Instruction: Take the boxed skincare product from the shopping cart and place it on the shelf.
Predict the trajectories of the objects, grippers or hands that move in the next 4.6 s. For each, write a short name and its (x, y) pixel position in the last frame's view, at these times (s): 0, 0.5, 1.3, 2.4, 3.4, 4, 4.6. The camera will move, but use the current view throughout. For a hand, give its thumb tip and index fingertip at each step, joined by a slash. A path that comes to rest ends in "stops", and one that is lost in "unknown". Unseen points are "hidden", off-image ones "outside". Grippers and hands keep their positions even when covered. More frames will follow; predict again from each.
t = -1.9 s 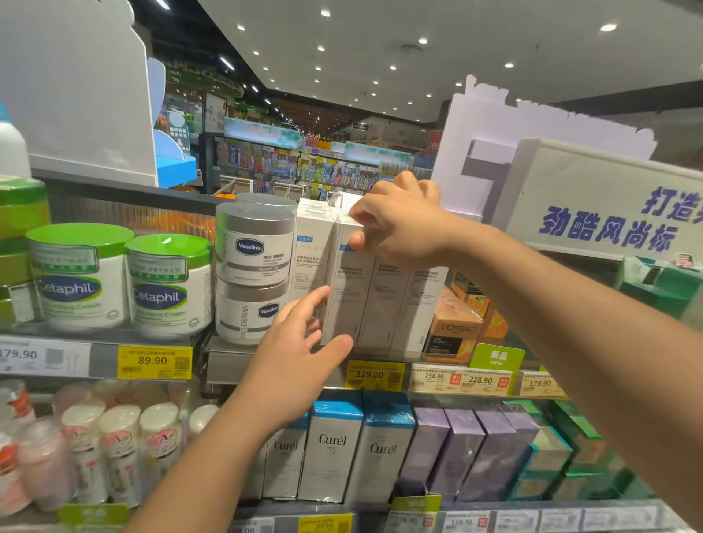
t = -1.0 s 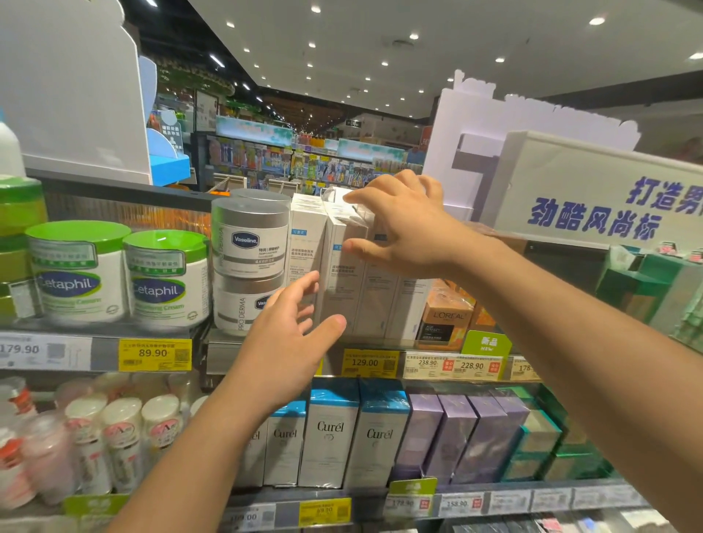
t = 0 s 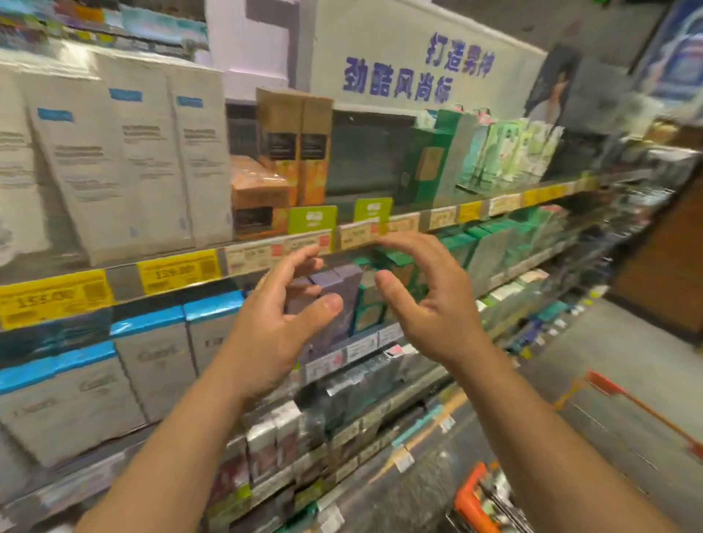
tall white skincare box with blue label: hidden hidden (599, 456) (599, 456) (593, 452) (587, 450) (635, 469)
left hand: (332, 299)/(321, 243) (512, 348)/(505, 316) (681, 434)/(646, 419) (609, 457)/(594, 459) (582, 454)/(585, 466) (564, 451)/(571, 468) (602, 455)/(608, 463)
right hand: (382, 265)/(379, 241) (557, 374)/(554, 344) (678, 468)/(683, 448) (591, 480)/(592, 479) (574, 467)/(582, 471) (570, 461)/(583, 468) (625, 467)/(644, 467)

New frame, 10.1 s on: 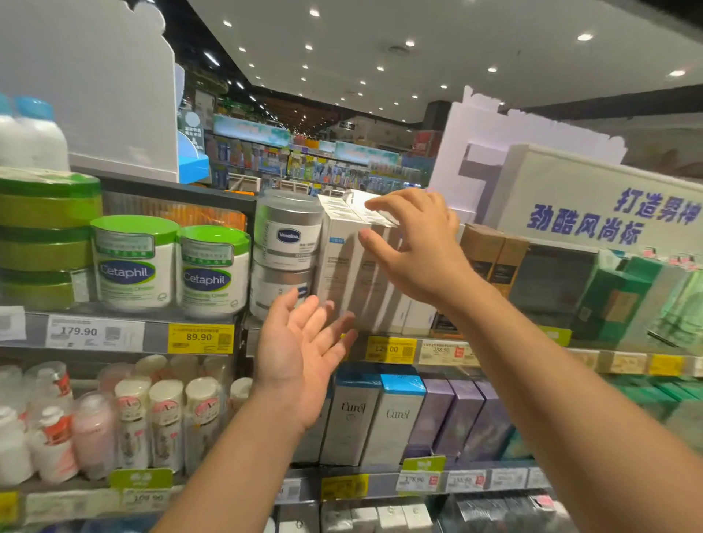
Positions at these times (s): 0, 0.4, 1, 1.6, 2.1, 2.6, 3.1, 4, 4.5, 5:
left hand: (299, 289)/(320, 293) (361, 332)/(397, 332) outside outside outside outside outside outside outside outside
right hand: (362, 222)/(364, 201) (451, 325)/(449, 296) outside outside outside outside outside outside outside outside

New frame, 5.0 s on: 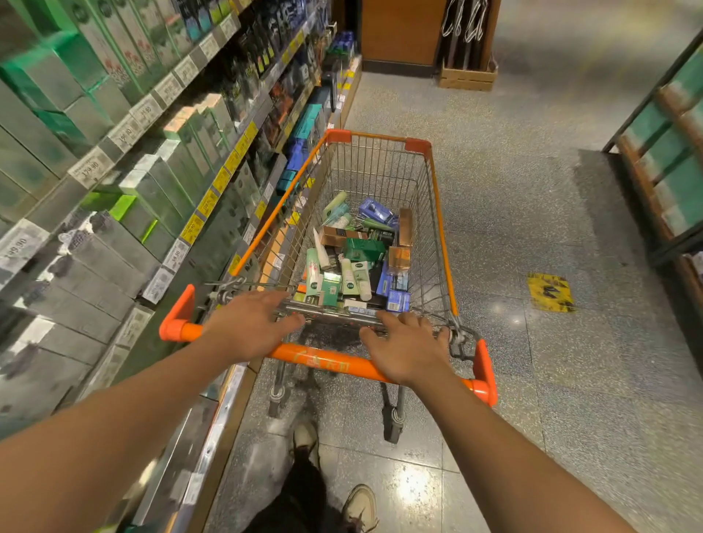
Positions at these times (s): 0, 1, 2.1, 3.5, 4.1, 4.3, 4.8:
tall bronze-orange L'Oreal box: (342, 237) (342, 237) (337, 243) (142, 108) outside outside hidden
left hand: (304, 315)/(287, 289) (320, 236)/(315, 241) (324, 245)/(328, 255) (129, 99)/(143, 98) outside unknown
right hand: (362, 325)/(379, 308) (358, 250)/(364, 254) (336, 248)/(334, 235) (183, 96)/(174, 94) outside outside unknown

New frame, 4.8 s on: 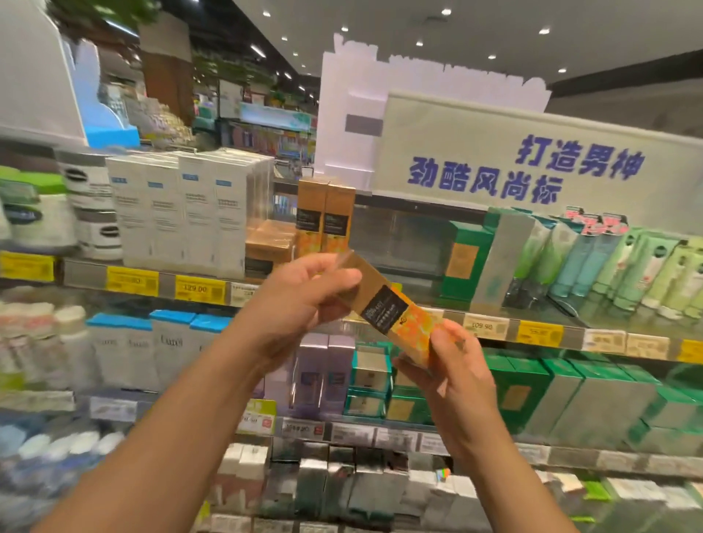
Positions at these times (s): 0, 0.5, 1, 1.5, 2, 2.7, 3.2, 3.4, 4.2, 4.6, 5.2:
tall bronze-orange L'Oreal box: (387, 310) (377, 231) (347, 204) (319, 214) (309, 223) (308, 228) stops
left hand: (357, 277)/(362, 272) (384, 181)/(382, 176) (359, 160)/(368, 145) (332, 174)/(338, 146) (318, 194)/(324, 169) (303, 197)/(310, 180) (300, 189)/(292, 157) (291, 208)/(282, 176) (402, 407)/(436, 375) outside outside
right hand: (433, 329)/(431, 322) (371, 273)/(382, 255) (342, 239)/(358, 209) (309, 244)/(327, 215) (298, 257)/(317, 235) (300, 250)/(318, 230) (328, 226)/(332, 219) (336, 236)/(335, 229) (499, 437)/(490, 410) outside unknown

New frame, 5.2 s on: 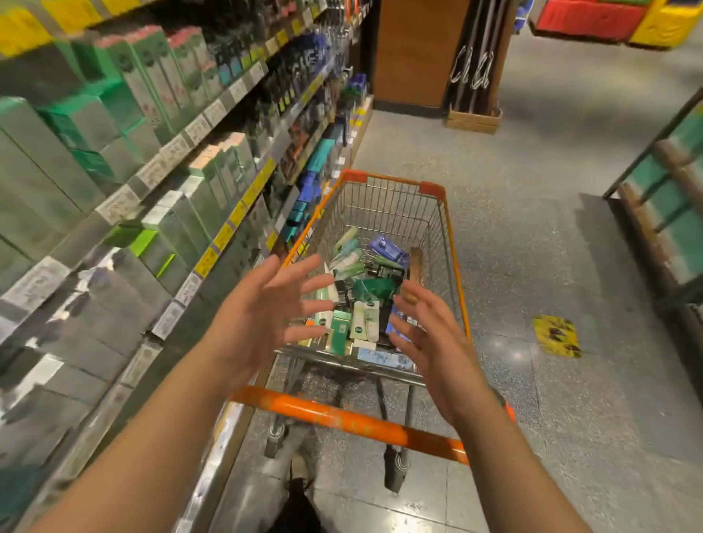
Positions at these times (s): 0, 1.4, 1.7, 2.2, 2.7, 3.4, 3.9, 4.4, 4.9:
cube-shaped bronze-orange L'Oreal box: hidden (409, 293) (409, 296) (362, 266) (303, 202) outside hidden hidden hidden
left hand: (296, 261)/(326, 264) (337, 253)/(356, 263) (339, 261)/(354, 271) (336, 242)/(344, 248) (283, 184)/(304, 206) outside unknown
right hand: (408, 301)/(399, 282) (392, 307)/(409, 289) (398, 299)/(411, 295) (350, 271)/(372, 258) (301, 212)/(307, 161) outside unknown

